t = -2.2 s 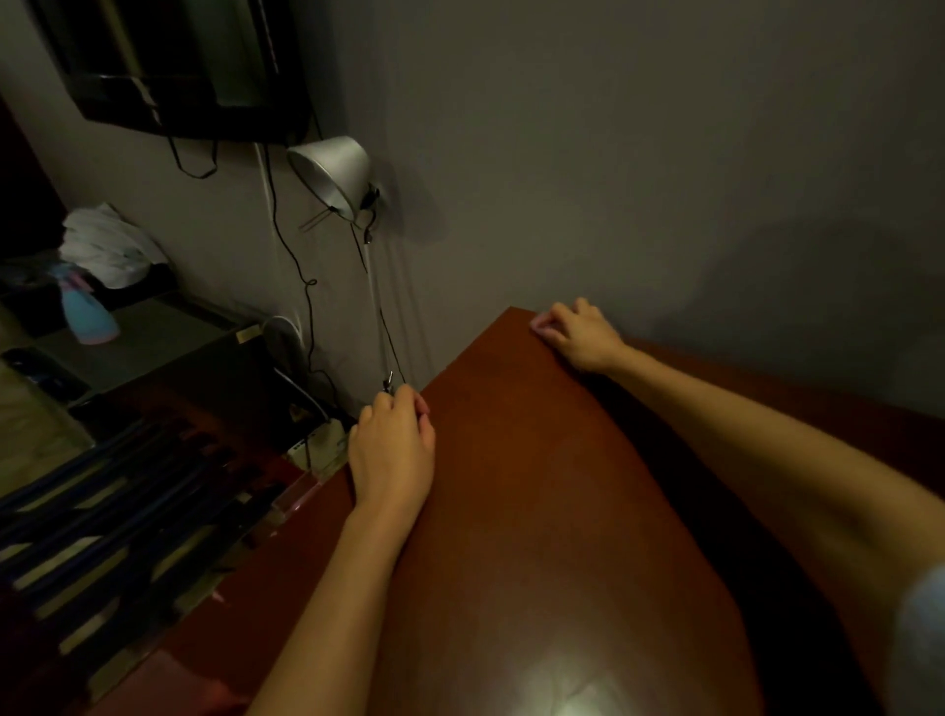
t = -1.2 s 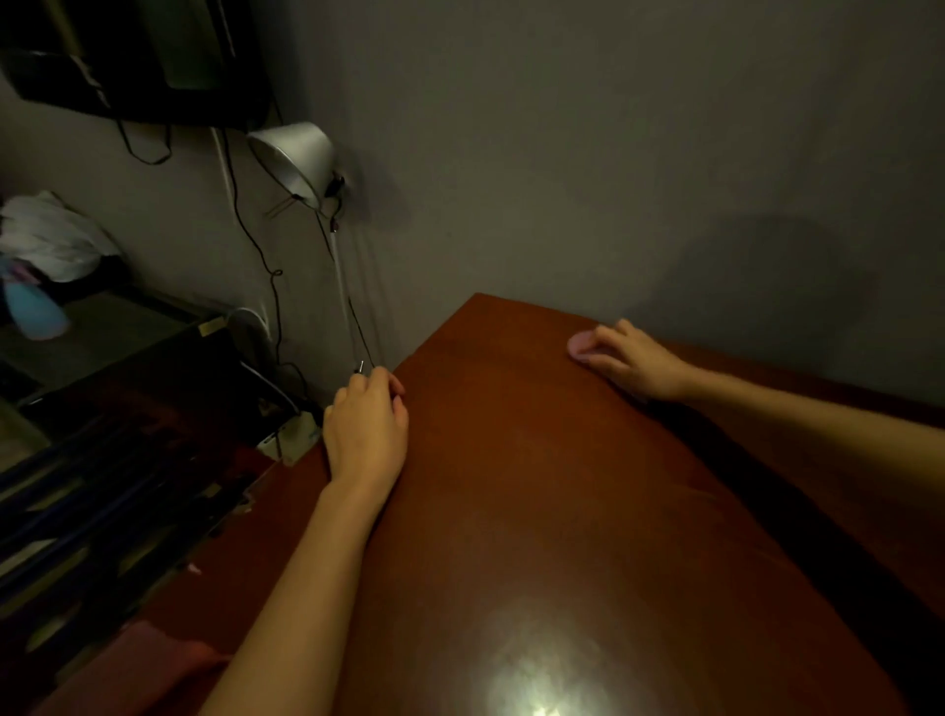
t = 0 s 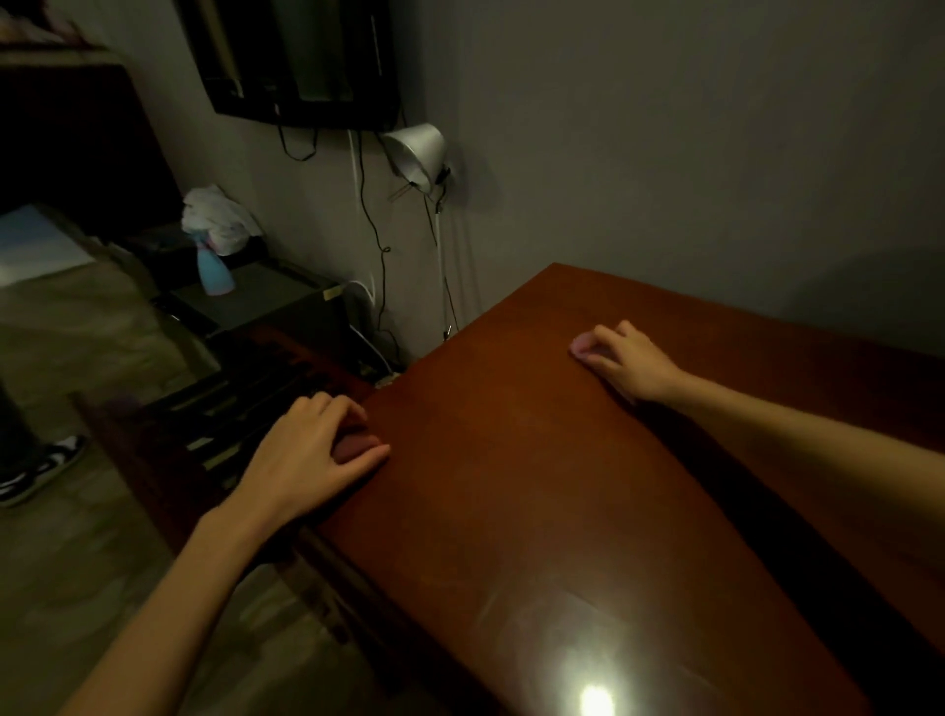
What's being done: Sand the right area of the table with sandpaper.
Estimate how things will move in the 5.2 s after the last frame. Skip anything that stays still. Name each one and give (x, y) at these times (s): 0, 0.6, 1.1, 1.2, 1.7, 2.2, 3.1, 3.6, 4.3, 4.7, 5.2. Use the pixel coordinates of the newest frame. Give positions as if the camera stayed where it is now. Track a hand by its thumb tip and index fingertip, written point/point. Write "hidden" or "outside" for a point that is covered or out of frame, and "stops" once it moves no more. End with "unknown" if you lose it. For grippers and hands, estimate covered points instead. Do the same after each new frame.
purple sandpaper: (586, 347) (550, 350) (504, 386) (499, 371) (463, 430) (479, 483) (540, 630) (505, 658) (665, 534) (556, 488) (614, 415)
left hand: (394, 446)/(367, 423) (341, 478)/(312, 445) (337, 462)/(323, 445) (337, 459)/(325, 441) (330, 469)/(316, 448) (355, 468)/(330, 425) (445, 484)/(430, 496) (448, 487)/(432, 498) (450, 497)/(433, 508) (512, 483)/(499, 491) (572, 446)/(559, 452)
right hand: (581, 352)/(576, 350) (542, 357)/(541, 352) (495, 398)/(487, 395) (490, 374)/(486, 368) (457, 439)/(453, 434) (472, 491)/(464, 491) (547, 663)/(540, 659) (507, 697)/(500, 687) (655, 551)/(657, 548) (552, 506)/(548, 491) (604, 427)/(600, 416)

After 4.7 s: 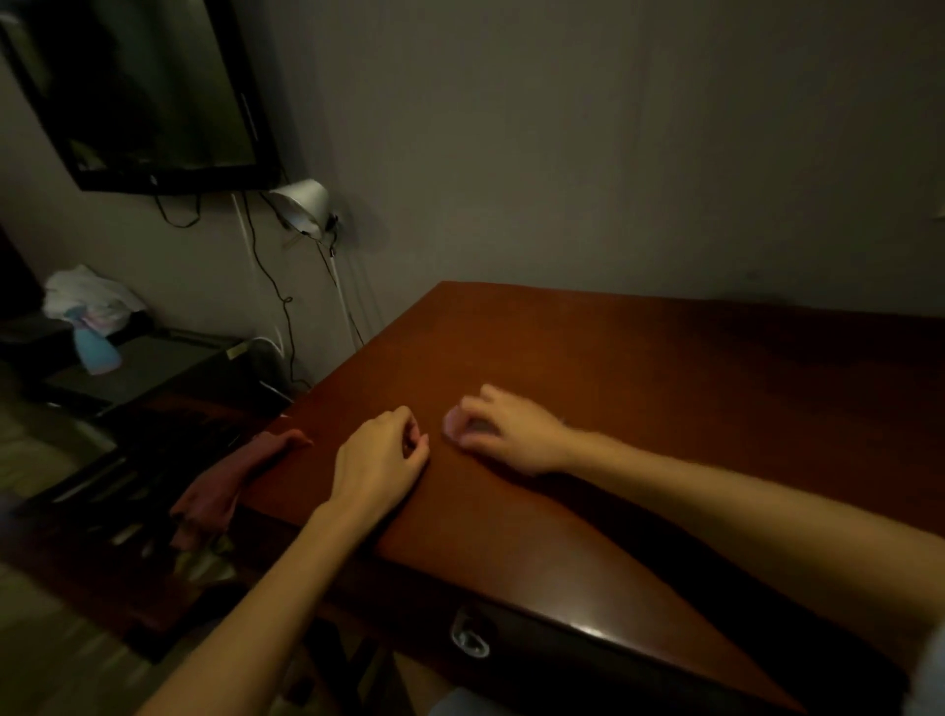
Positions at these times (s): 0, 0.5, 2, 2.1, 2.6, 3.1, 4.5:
purple sandpaper: (461, 424) (499, 371) (556, 296) (535, 299) (582, 288) (594, 295) (654, 294)
left hand: (427, 429)/(417, 437) (469, 395)/(461, 402) (500, 338)/(496, 344) stops
right hand: (460, 436)/(456, 429) (493, 380)/(490, 375) (552, 297)/(553, 299) (531, 302)/(531, 301) (577, 289)/(583, 292) (591, 298)/(590, 300) (643, 299)/(650, 298)

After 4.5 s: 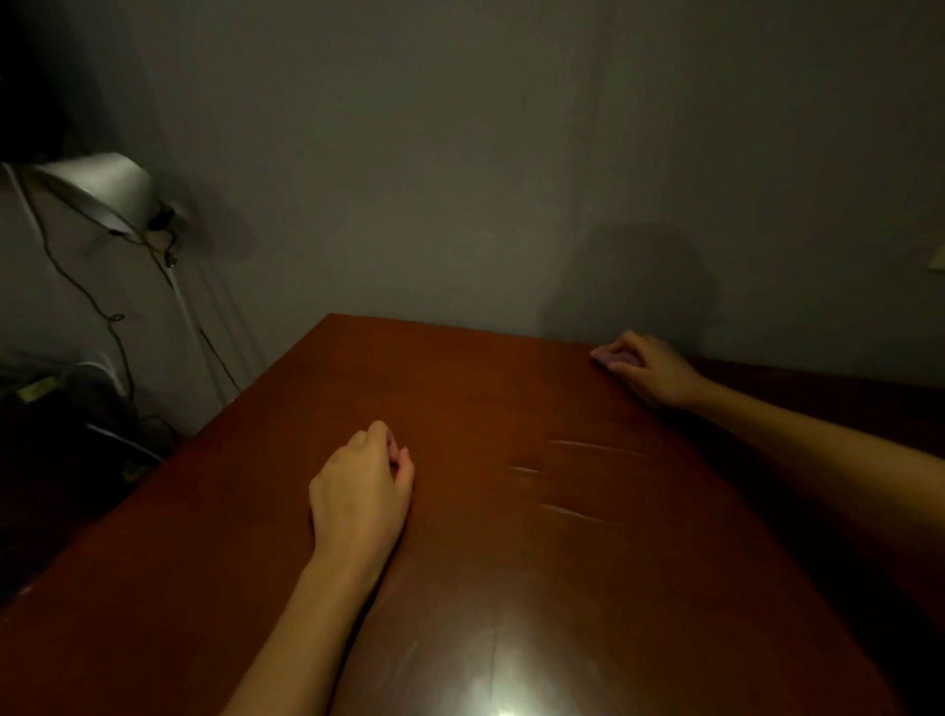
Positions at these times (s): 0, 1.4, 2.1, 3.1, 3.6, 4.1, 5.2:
purple sandpaper: (611, 356) (451, 493) (367, 627) outside outside outside outside
left hand: (403, 442)/(395, 453) (324, 595)/(309, 606) (312, 610)/(292, 621) outside outside outside outside
right hand: (599, 363)/(606, 360) (440, 507)/(439, 488) (371, 651)/(370, 607) outside outside outside outside

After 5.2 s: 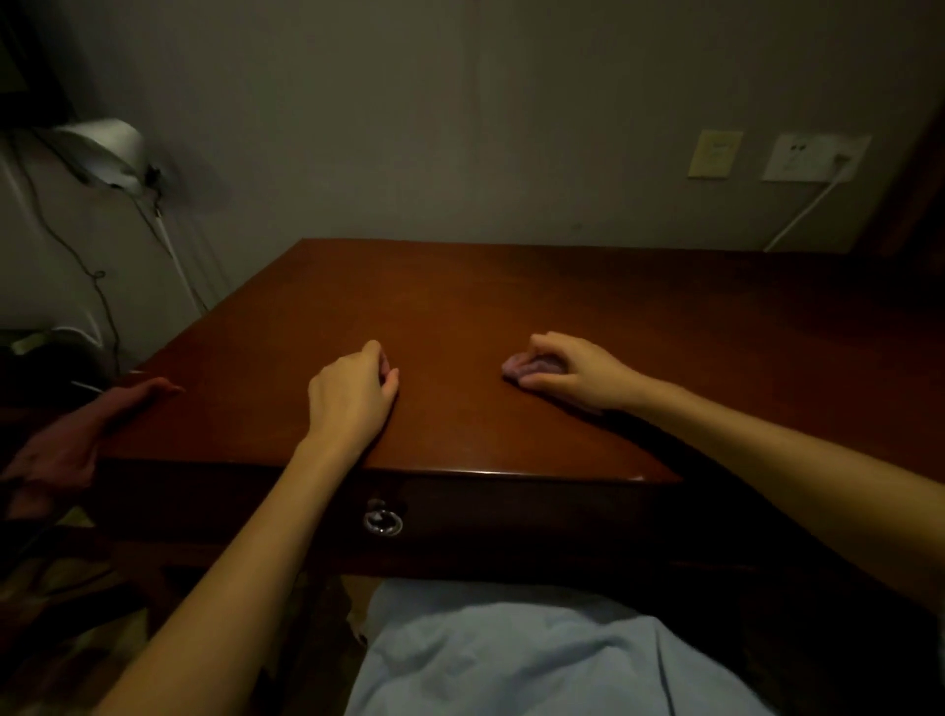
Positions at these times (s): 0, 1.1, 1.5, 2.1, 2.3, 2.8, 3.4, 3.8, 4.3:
purple sandpaper: (526, 368) (531, 365) (536, 438) (551, 382) (502, 335) (526, 302) (515, 288) (559, 289) (546, 287)
left hand: (395, 362)/(382, 367) (392, 362)/(380, 366) (392, 364)/(381, 369) (398, 366)/(388, 372) (413, 366)/(402, 372) (442, 346)/(432, 351) (457, 327)/(448, 334) (483, 303)/(477, 308) (491, 284)/(485, 289)
right hand: (519, 379)/(530, 374) (531, 377)/(532, 370) (541, 453)/(535, 442) (549, 393)/(548, 390) (495, 344)/(499, 343) (518, 311)/(524, 311) (510, 292)/(514, 293) (557, 297)/(558, 296) (546, 295)/(544, 294)

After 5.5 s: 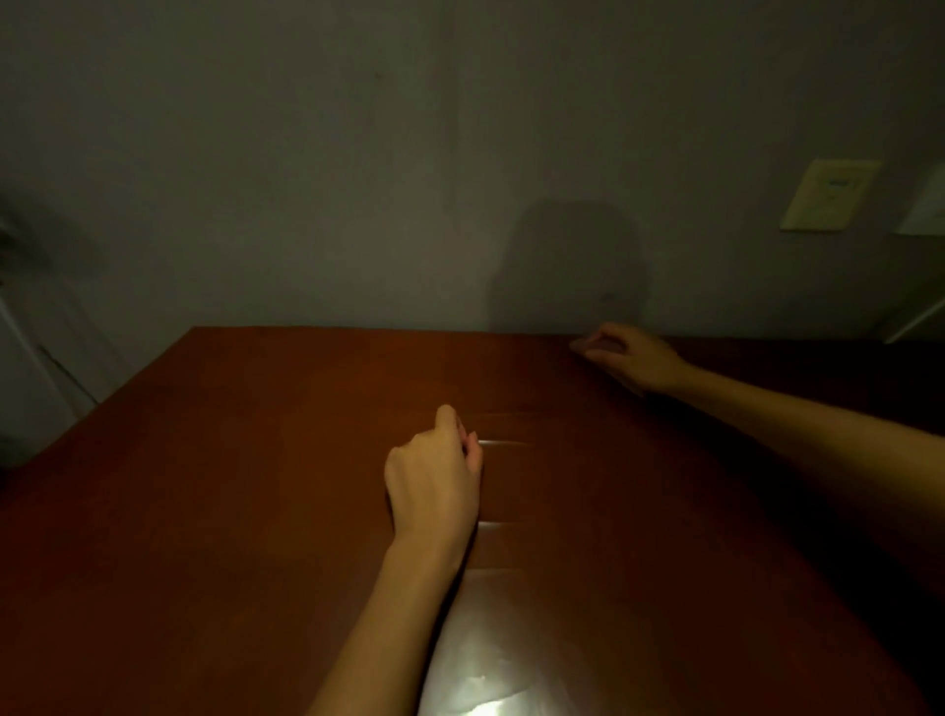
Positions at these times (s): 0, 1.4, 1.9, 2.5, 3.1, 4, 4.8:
purple sandpaper: (592, 347) (664, 327) (619, 380) (627, 441) (702, 531) (654, 703) outside
left hand: (472, 421)/(461, 430) (473, 418)/(463, 431) (473, 422)/(463, 434) (478, 434)/(469, 444) (524, 525)/(507, 524) (582, 604)/(562, 589) (605, 705)/(579, 682)
right hand: (588, 352)/(585, 350) (654, 326)/(659, 323) (619, 396)/(609, 386) (631, 461)/(618, 452) (706, 557)/(682, 546) outside/(625, 691) outside

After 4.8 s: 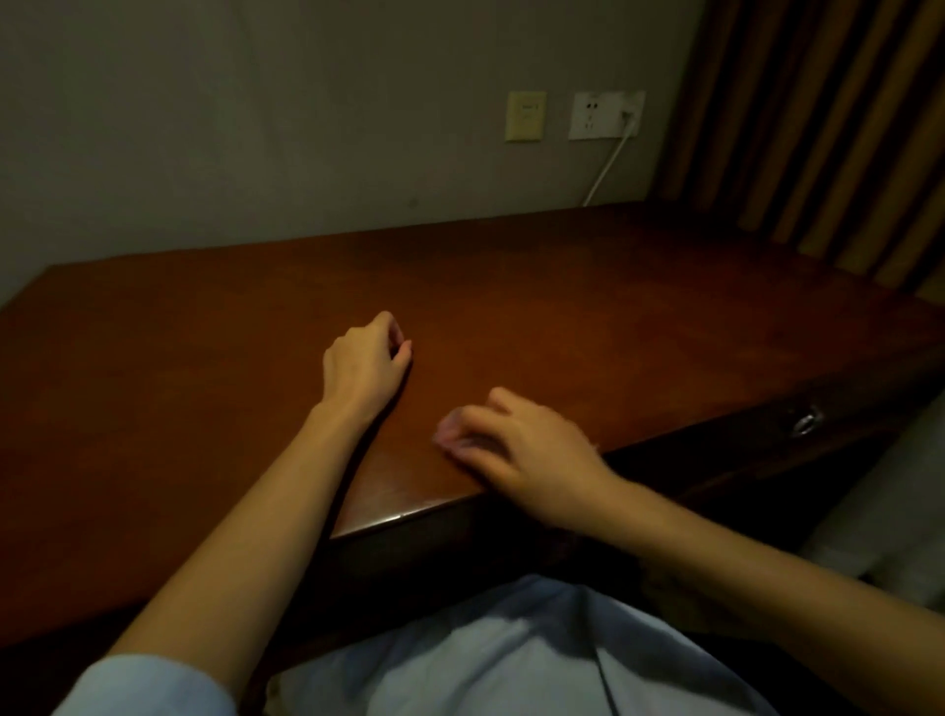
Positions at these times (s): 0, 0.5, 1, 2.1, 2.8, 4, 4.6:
purple sandpaper: (458, 434) (484, 422) (510, 389) (539, 320) (488, 348) (484, 290) (473, 273)
left hand: (409, 334)/(398, 334) (411, 332)/(400, 331) (414, 336)/(403, 336) (416, 334)/(405, 335) (415, 339)/(406, 340) (434, 291)/(428, 306) (426, 274)/(419, 289)
right hand: (448, 446)/(435, 434) (475, 438)/(464, 423) (505, 394)/(497, 385) (529, 326)/(525, 325) (490, 352)/(481, 347) (484, 295)/(483, 289) (470, 276)/(474, 273)

